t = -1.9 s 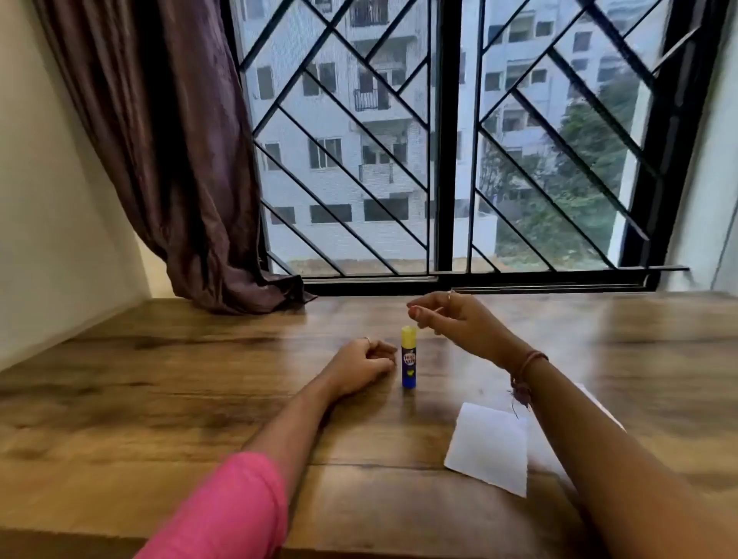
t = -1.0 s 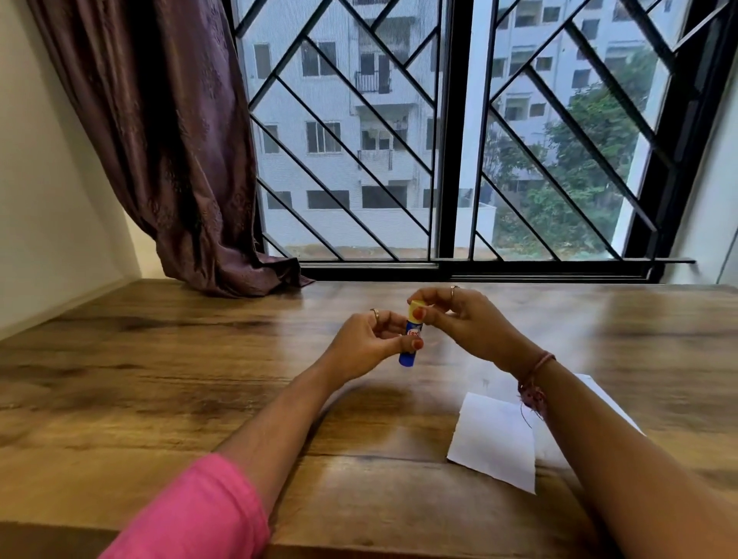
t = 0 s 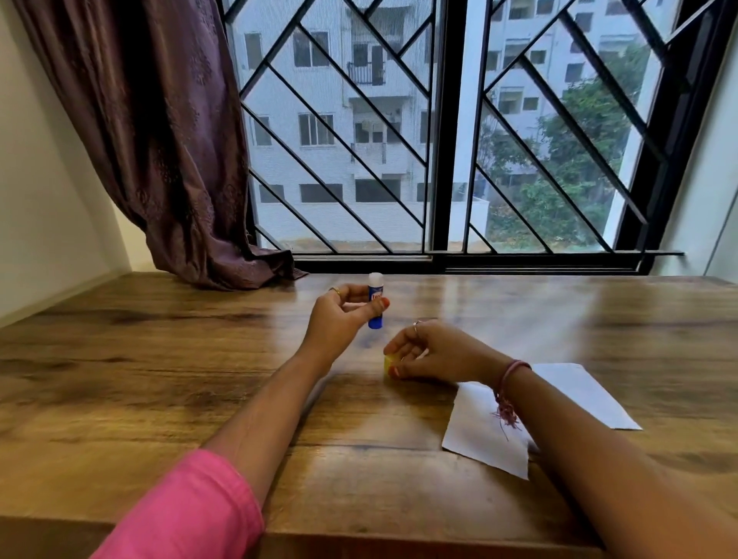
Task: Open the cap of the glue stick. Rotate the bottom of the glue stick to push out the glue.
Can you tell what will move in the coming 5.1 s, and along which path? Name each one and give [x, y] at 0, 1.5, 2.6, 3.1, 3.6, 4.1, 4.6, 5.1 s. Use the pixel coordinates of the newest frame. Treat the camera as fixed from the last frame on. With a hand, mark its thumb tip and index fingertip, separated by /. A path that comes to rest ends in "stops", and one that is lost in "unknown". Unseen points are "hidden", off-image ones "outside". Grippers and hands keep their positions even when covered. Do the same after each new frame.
blue glue stick: [376, 302] [406, 301] stops
left hand: [385, 302]/[374, 292] [413, 297]/[411, 292] [414, 300]/[414, 293] stops
right hand: [392, 369]/[385, 354] [422, 323]/[402, 322] [426, 312]/[398, 322] [429, 315]/[396, 328] [427, 317]/[396, 330] [421, 325]/[403, 326] [419, 324]/[400, 325] [421, 321]/[393, 333]

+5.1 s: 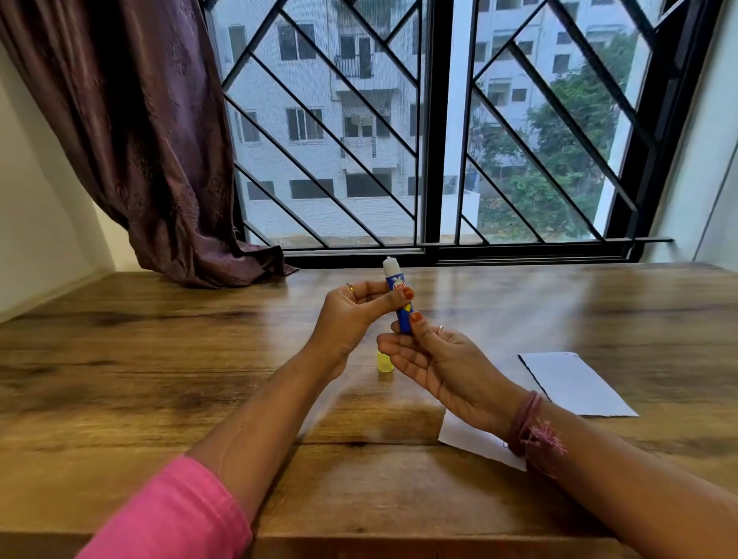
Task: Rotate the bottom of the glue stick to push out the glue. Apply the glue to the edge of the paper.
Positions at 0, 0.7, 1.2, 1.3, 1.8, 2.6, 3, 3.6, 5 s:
blue glue stick: [400, 297] [404, 299] [406, 303] [407, 300] [435, 291] [531, 325] [517, 344] [490, 370] [467, 397]
small white paper piece: [477, 439] [477, 439] [477, 439] [477, 439] [477, 439] [486, 426] [483, 419] [482, 447] [491, 461]
left hand: [409, 295]/[407, 290] [410, 299]/[405, 292] [413, 300]/[410, 294] [412, 298]/[410, 293] [410, 322]/[404, 319] [452, 407]/[460, 384] [460, 413]/[433, 394] [414, 371]/[431, 371] [437, 412]/[447, 407]
right hand: [415, 313]/[386, 326] [407, 327]/[392, 325] [417, 312]/[395, 306] [418, 314]/[400, 303] [440, 303]/[430, 289] [536, 313]/[519, 322] [500, 340]/[492, 341] [472, 374]/[462, 374] [450, 403]/[448, 409]

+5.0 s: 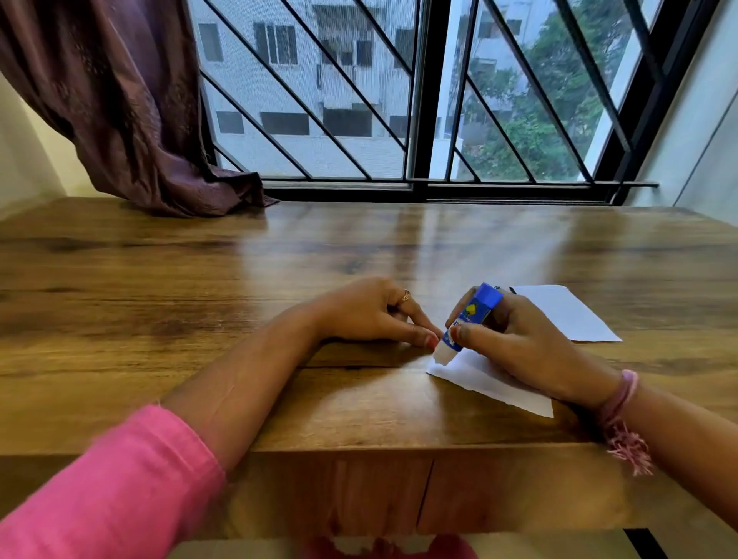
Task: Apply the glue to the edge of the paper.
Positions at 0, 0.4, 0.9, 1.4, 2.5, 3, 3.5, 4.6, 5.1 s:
blue glue stick: [468, 322] [464, 326] [463, 326] [464, 324] [466, 320] [494, 293] [464, 316] [466, 316] [484, 281]
left hand: [434, 338]/[443, 334] [434, 336]/[440, 333] [433, 335]/[440, 332] [426, 328]/[434, 327] [535, 457]/[481, 374] [530, 430]/[472, 385] [524, 424]/[470, 382] [527, 423]/[472, 387] [528, 424]/[475, 390]
right hand: [451, 327]/[447, 334] [444, 336]/[441, 343] [446, 337]/[441, 342] [445, 336]/[442, 342] [448, 333]/[446, 338] [477, 294]/[472, 295] [454, 322]/[450, 323] [451, 327]/[458, 328] [475, 287]/[462, 284]

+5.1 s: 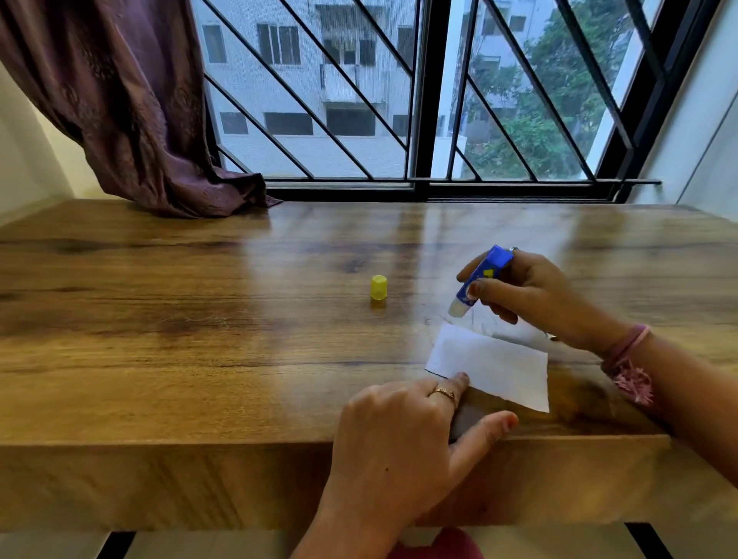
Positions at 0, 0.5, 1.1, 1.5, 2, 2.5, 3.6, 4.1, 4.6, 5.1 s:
blue glue stick: [482, 279] [461, 305] [464, 303] [464, 298] [485, 273] [472, 295] [518, 321] [535, 314] [522, 312] [529, 320]
small white paper piece: [489, 365] [489, 365] [489, 365] [489, 365] [489, 365] [489, 365] [484, 371] [470, 372] stops
left hand: [522, 417]/[471, 385] [521, 414]/[473, 384] [515, 415]/[473, 387] [516, 409]/[473, 384] [516, 412]/[473, 386] [518, 412]/[474, 380] [492, 379]/[443, 342] [446, 374]/[433, 342] stops
right hand: [473, 285]/[460, 282] [448, 313]/[446, 314] [455, 314]/[458, 313] [451, 307]/[456, 306] [475, 278]/[465, 277] [460, 302]/[455, 300] [531, 319]/[502, 319] [521, 322]/[515, 310] [509, 320]/[505, 313] [512, 324]/[512, 325]

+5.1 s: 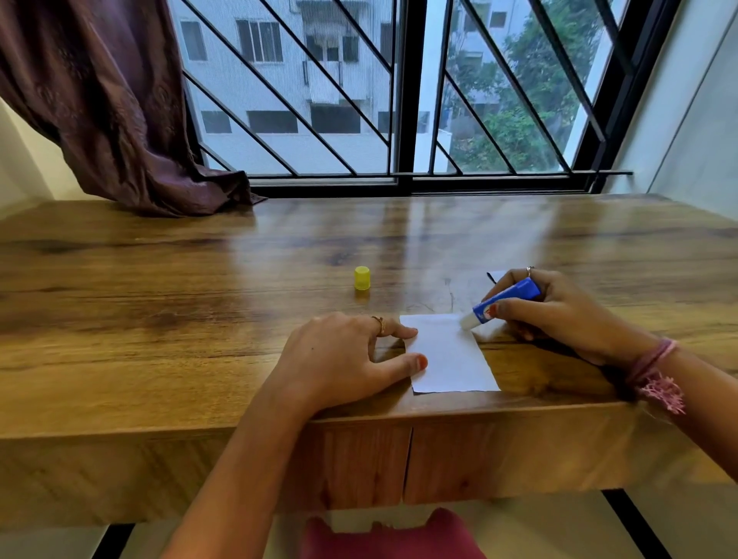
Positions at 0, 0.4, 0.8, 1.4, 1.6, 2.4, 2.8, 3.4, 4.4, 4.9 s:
blue glue stick: [503, 303] [502, 300] [509, 308] [514, 317] [512, 314] [516, 319] [525, 337] [527, 343] [530, 332] [505, 297]
right hand: [488, 308]/[488, 309] [489, 308]/[491, 308] [491, 312]/[497, 315] [496, 322]/[502, 326] [493, 320]/[503, 323] [499, 327]/[507, 327] [509, 342]/[511, 340] [507, 354]/[515, 347] [511, 341]/[516, 338] [493, 301]/[493, 300]

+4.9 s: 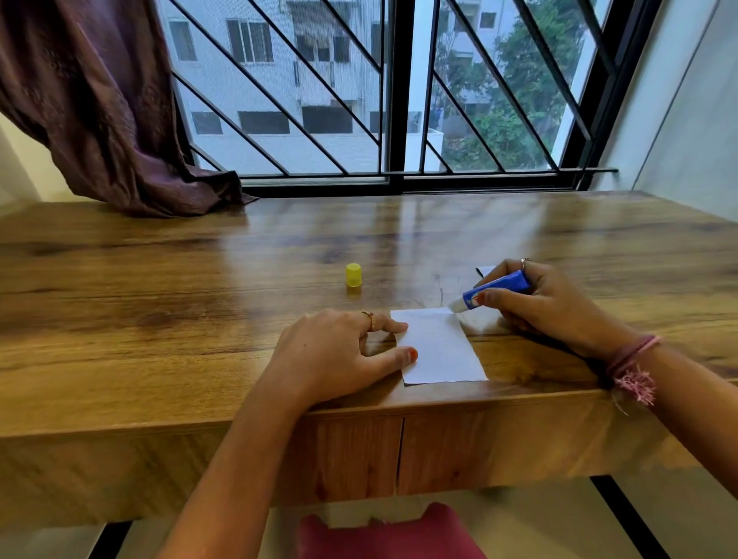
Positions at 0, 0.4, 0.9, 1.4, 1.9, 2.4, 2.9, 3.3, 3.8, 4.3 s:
blue glue stick: [492, 290] [489, 293] [491, 297] [510, 274] [511, 270] [526, 313] [505, 304] [501, 309] [495, 314] [487, 323]
small white paper piece: [437, 346] [437, 346] [437, 346] [438, 345] [425, 338] [427, 333] stops
left hand: [414, 345]/[406, 319] [414, 347]/[405, 319] [415, 347]/[406, 319] [417, 345]/[402, 323] [406, 328]/[395, 312] [399, 348]/[425, 338] [401, 346]/[424, 336] stops
right hand: [481, 295]/[481, 293] [477, 299]/[479, 299] [477, 301]/[480, 302] [498, 273]/[501, 282] [502, 268]/[491, 260] [504, 313]/[506, 316] [484, 304]/[494, 309] [476, 312]/[489, 317] [469, 319]/[484, 322] [459, 330]/[474, 334]

